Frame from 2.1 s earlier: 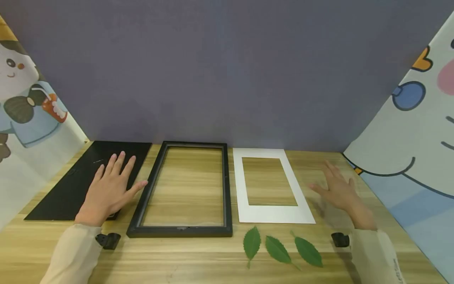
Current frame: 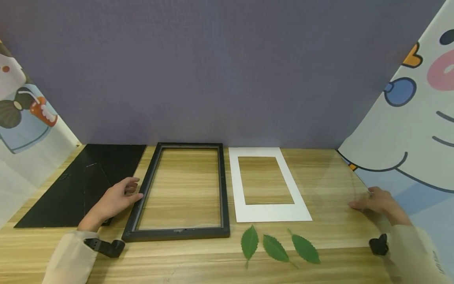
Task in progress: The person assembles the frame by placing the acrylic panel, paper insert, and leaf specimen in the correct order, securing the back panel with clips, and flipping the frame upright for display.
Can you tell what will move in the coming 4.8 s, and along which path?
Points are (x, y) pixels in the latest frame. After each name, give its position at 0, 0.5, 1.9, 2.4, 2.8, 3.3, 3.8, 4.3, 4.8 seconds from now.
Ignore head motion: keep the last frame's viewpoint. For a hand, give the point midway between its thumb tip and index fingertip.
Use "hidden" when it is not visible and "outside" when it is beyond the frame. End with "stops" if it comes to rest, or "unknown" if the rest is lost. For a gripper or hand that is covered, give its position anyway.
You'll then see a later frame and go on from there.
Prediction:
clear acrylic panel: (328, 183) (328, 183) (329, 183) (330, 182) (330, 182) (331, 182) (330, 182) (324, 180) (310, 179)
right hand: (366, 197) (364, 203) (372, 196) (382, 194) (382, 195) (381, 199) (378, 200) (367, 198) (353, 196)

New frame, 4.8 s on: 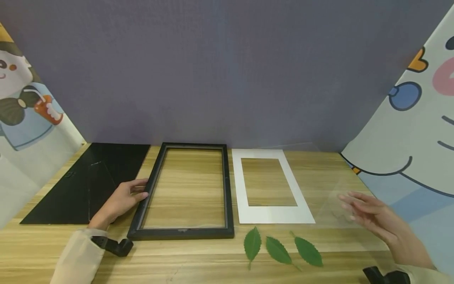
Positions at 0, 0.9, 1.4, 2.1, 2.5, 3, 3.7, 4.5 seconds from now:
clear acrylic panel: (313, 181) (284, 181) (258, 179) (229, 178) (218, 179) (210, 181) (202, 184) (201, 184)
black picture frame: (188, 189) (200, 187) stops
left hand: (148, 188) (161, 184) (161, 186) stops
right hand: (357, 199) (330, 195) (301, 188) (274, 184) (263, 185) (251, 186) (240, 189) (236, 197)

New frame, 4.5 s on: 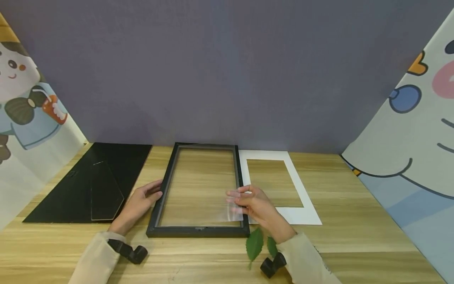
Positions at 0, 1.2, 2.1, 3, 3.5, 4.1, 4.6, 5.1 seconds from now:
right hand: (237, 197) (238, 196) (235, 198) (232, 203) (231, 211) (235, 205) (248, 203) (263, 205)

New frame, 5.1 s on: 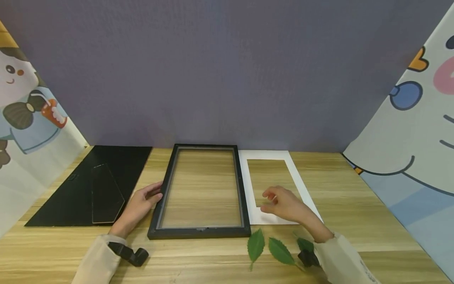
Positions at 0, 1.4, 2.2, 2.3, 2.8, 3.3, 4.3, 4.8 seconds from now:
right hand: (264, 206) (302, 189) (308, 186) (308, 186) (313, 185) (316, 185) (318, 181) (317, 178)

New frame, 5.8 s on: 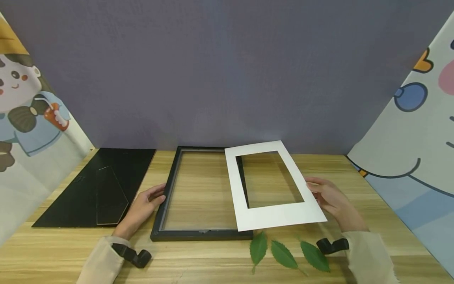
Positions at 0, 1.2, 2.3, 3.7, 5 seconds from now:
white paper mat insert: (268, 181) (241, 182) (216, 182) (206, 184) (206, 187)
right hand: (307, 182) (277, 182) (252, 184) (243, 188) (241, 187)

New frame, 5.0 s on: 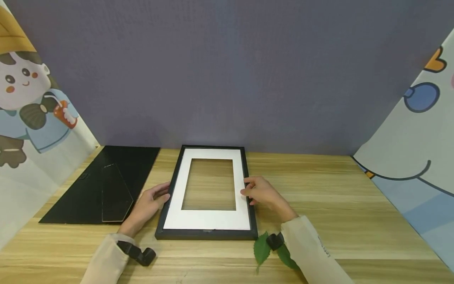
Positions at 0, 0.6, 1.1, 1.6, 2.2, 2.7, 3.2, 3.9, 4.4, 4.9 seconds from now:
green leaf: (262, 248) (262, 248) (262, 248) (262, 248) (262, 248) (262, 248) (263, 249) (263, 250) (265, 245) (266, 239)
right hand: (245, 187) (246, 189) (254, 198) (261, 210) (265, 221) (267, 229) (266, 233) (269, 238) (270, 233) (272, 227)

